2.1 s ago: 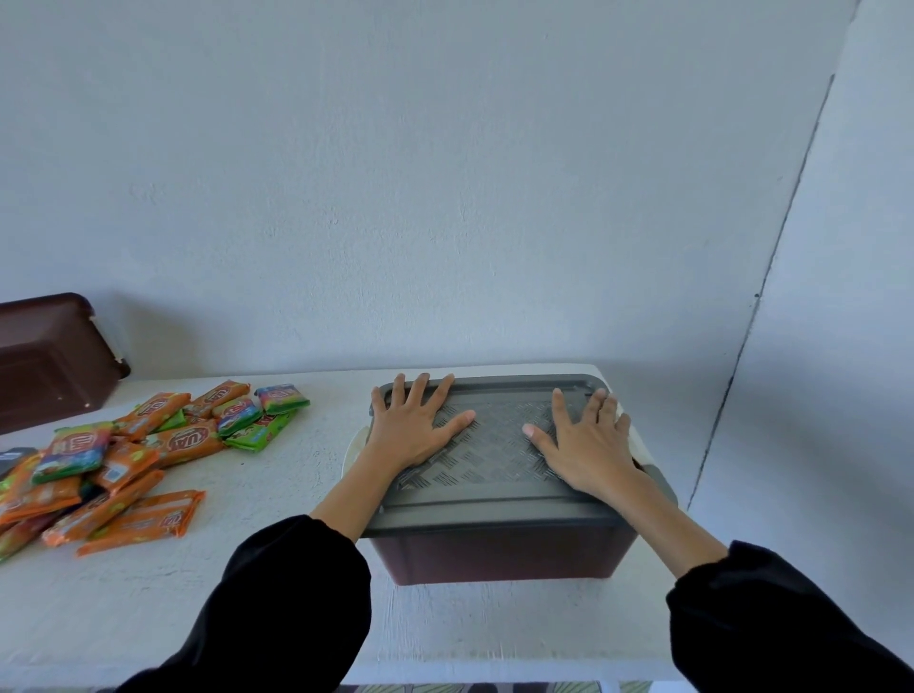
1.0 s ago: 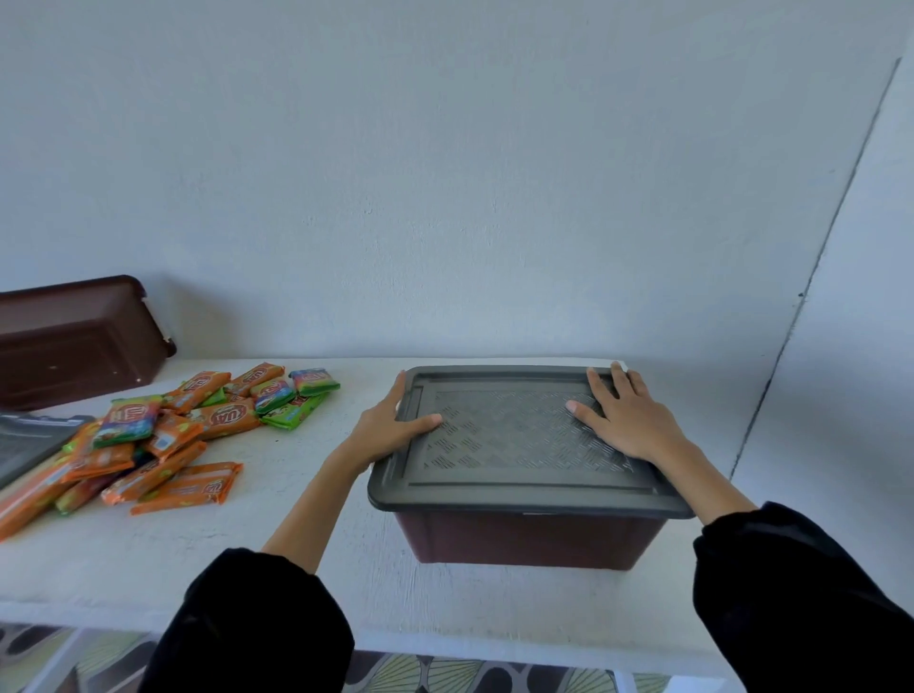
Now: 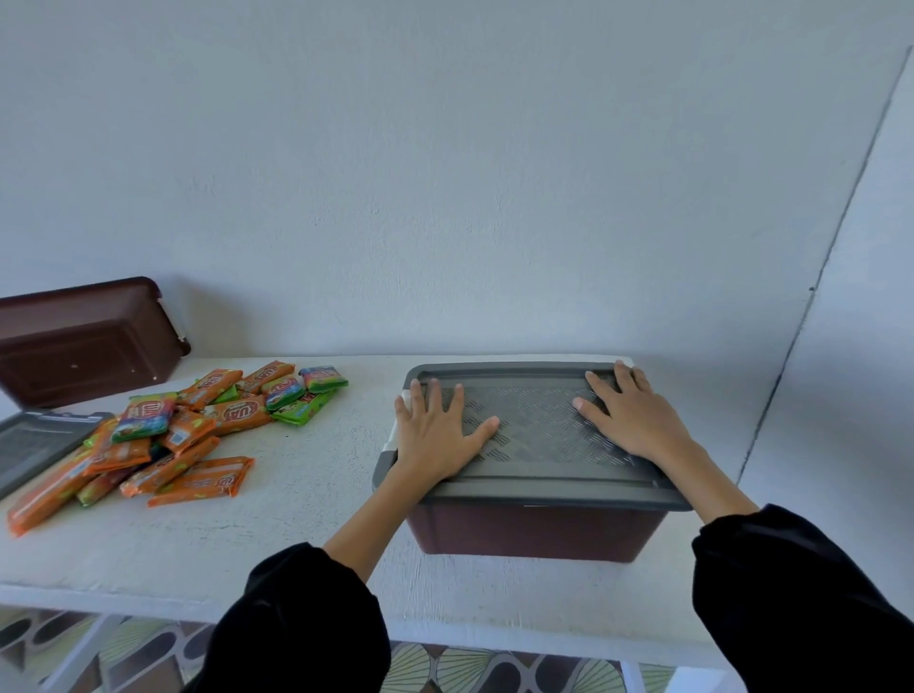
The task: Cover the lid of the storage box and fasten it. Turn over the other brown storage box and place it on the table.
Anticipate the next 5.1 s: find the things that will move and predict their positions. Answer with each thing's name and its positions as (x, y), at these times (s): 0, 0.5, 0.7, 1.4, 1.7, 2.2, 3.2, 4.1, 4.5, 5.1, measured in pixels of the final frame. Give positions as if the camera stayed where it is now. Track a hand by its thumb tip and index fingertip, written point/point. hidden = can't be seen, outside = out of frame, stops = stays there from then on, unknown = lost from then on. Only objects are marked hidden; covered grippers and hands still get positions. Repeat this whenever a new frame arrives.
brown storage box with barcode label: (531, 519) (531, 519) (536, 524) (521, 445) (514, 396) (511, 363) (498, 340) stops
gray box lid: (526, 432) (535, 426) (532, 424) (516, 362) (509, 328) (507, 307) (495, 307) stops
brown storage box: (86, 343) (86, 343) (86, 343) (86, 343) (86, 343) (86, 343) (86, 343) (86, 343) (86, 343) outside
left hand: (494, 418)/(460, 380) (522, 428)/(518, 395) (526, 442)/(521, 406) (514, 388)/(514, 363) (508, 352)/(508, 343) (505, 328)/(501, 335) (480, 369)/(481, 339) (4, 423)/(18, 401) outside outside
right hand: (577, 399)/(588, 367) (540, 431)/(537, 404) (535, 445)/(527, 414) (533, 386)/(527, 369) (530, 352)/(519, 339) (526, 330)/(518, 323) (520, 371)/(533, 339) (88, 400)/(101, 366) (31, 347)/(40, 321) (62, 309)/(74, 291)

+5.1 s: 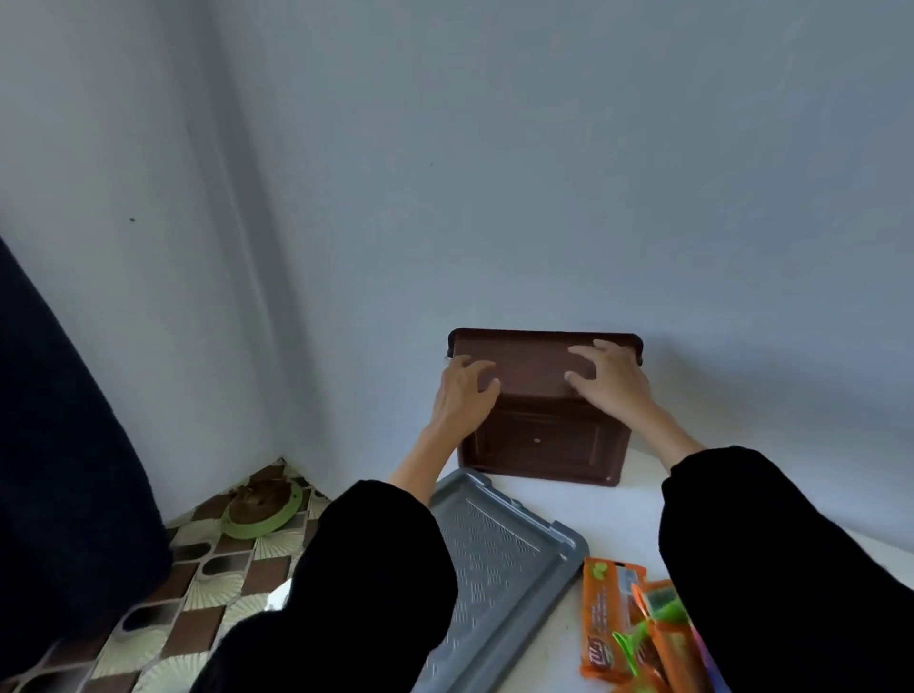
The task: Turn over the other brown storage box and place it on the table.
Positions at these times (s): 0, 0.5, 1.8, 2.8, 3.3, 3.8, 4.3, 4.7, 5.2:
brown storage box: (544, 404) (540, 401) outside hidden hidden hidden hidden hidden hidden
left hand: (496, 379)/(493, 361) (501, 365)/(486, 341) unknown
right hand: (565, 370)/(571, 343) (570, 372)/(598, 346) unknown

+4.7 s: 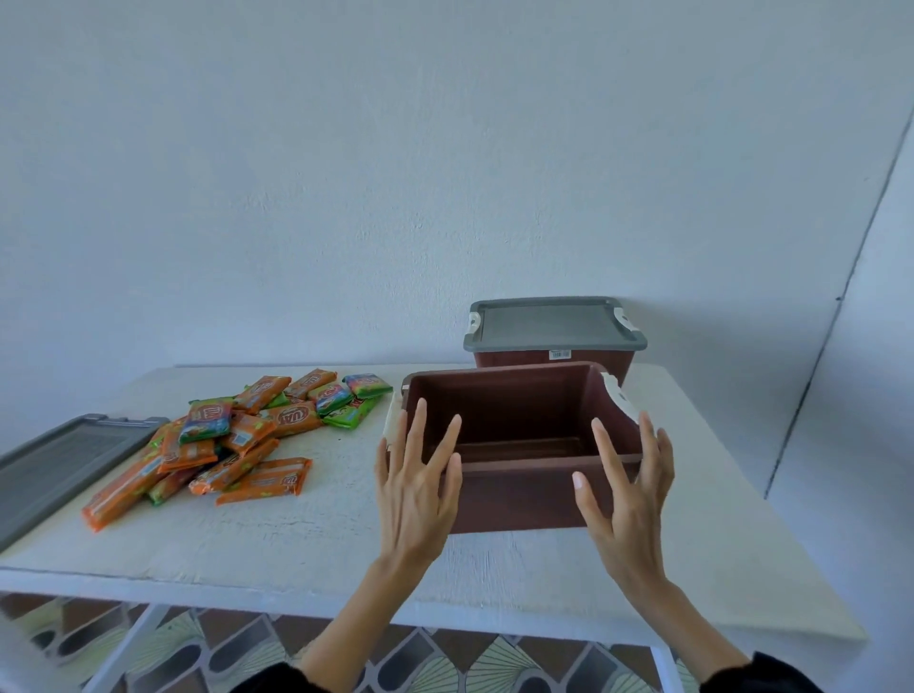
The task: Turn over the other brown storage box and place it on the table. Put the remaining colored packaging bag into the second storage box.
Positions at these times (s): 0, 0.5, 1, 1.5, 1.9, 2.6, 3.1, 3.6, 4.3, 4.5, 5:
brown storage box: (514, 447) (514, 446) (516, 444) (524, 455) (524, 460) (529, 467) (536, 457) stops
gray box lid: (60, 472) (60, 472) (60, 472) (60, 472) (60, 472) (60, 472) (60, 472) (60, 472) (60, 472) (60, 472) (33, 485)
left hand: (451, 452)/(457, 419) (443, 401)/(427, 361) (427, 424)/(414, 370) (435, 426)/(425, 377) (439, 426)/(424, 382) (446, 421)/(443, 383) (433, 408)/(440, 393) (293, 392)/(305, 377) outside outside outside
right hand: (578, 468)/(599, 419) (593, 383)/(603, 350) (576, 420)/(581, 371) (593, 410)/(595, 392) (617, 403)/(611, 384) (593, 425)/(595, 380) (606, 419)/(596, 399) (405, 391)/(398, 365) (93, 405)/(91, 386) (74, 417)/(66, 401) (82, 456)/(86, 432)

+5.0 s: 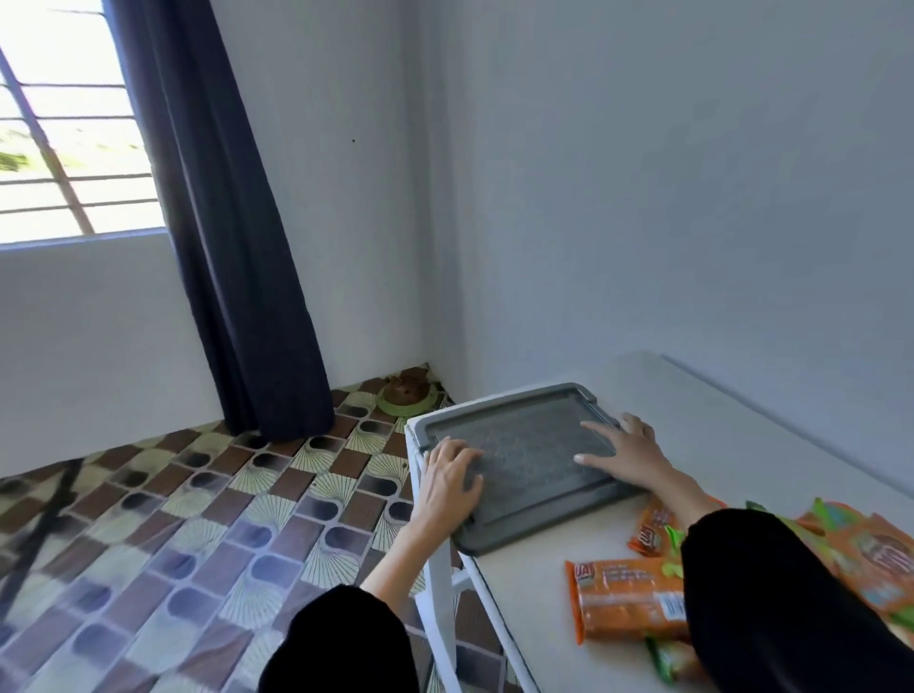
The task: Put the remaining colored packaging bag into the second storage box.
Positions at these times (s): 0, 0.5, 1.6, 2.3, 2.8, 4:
gray box lid: (526, 462) (521, 440) outside outside outside outside
left hand: (480, 474)/(481, 452) (477, 454)/(482, 435) (897, 431)/(894, 315) outside outside (849, 597)/(838, 524)
right hand: (574, 457)/(582, 420) (572, 448)/(588, 423) outside outside outside outside

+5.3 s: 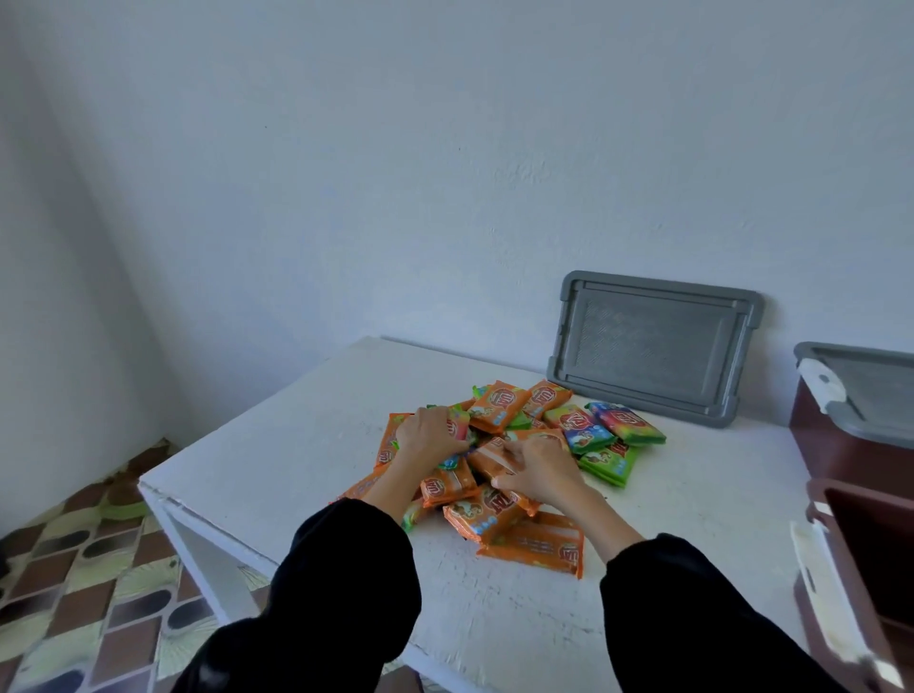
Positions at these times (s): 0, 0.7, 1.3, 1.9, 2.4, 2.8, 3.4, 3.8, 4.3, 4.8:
rainbow snack packet: (454, 429) (490, 403) outside outside outside outside outside stops
orange snack packet: (503, 466) (577, 420) outside outside outside outside outside stops
orange snack packet: (486, 513) (486, 513) (486, 513) (486, 513) (486, 513) (486, 513) (486, 513) (486, 513) (499, 506) (521, 512)
left hand: (467, 442)/(444, 419) (502, 425)/(506, 382) outside outside outside (907, 672)/outside (745, 474)/(734, 446) (476, 463)/(451, 432) (464, 495)/(448, 455) (465, 476)/(439, 443)
right hand: (492, 477)/(504, 436) (561, 446)/(575, 409) outside outside outside outside (850, 492)/(827, 429) (556, 474)/(549, 434) (514, 526)/(510, 493) (498, 533)/(484, 493)

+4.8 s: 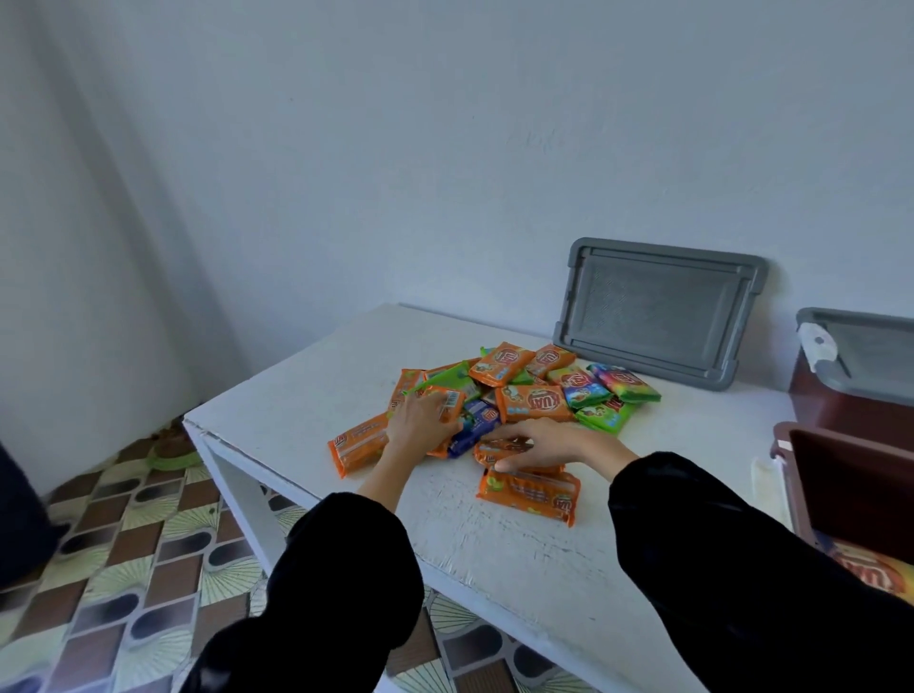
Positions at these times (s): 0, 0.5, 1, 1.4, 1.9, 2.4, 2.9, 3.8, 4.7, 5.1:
orange snack packet: (440, 416) (456, 411) (707, 382) (913, 507) (884, 570) (871, 570) (871, 570) hidden hidden (856, 560)
orange snack packet: (514, 453) (558, 432) outside outside outside outside outside hidden hidden outside
orange snack packet: (360, 444) (360, 444) (360, 444) (360, 444) (360, 444) (360, 444) (360, 444) (362, 435) (431, 405) (617, 369)
orange snack packet: (530, 492) (530, 492) (530, 492) (530, 492) (530, 492) (530, 492) (530, 492) (530, 492) (556, 455) (777, 445)
left hand: (466, 421)/(444, 393) (472, 424)/(470, 389) (728, 410)/(745, 360) outside (877, 592)/outside (859, 586)/outside outside (434, 441)/(440, 410) (439, 427)/(437, 382) (639, 414)/(646, 348)
right hand: (491, 467)/(482, 437) (540, 453)/(515, 413) (865, 429)/(820, 355) outside outside outside outside (493, 468)/(484, 419) (538, 471)/(523, 406) (753, 464)/(723, 381)

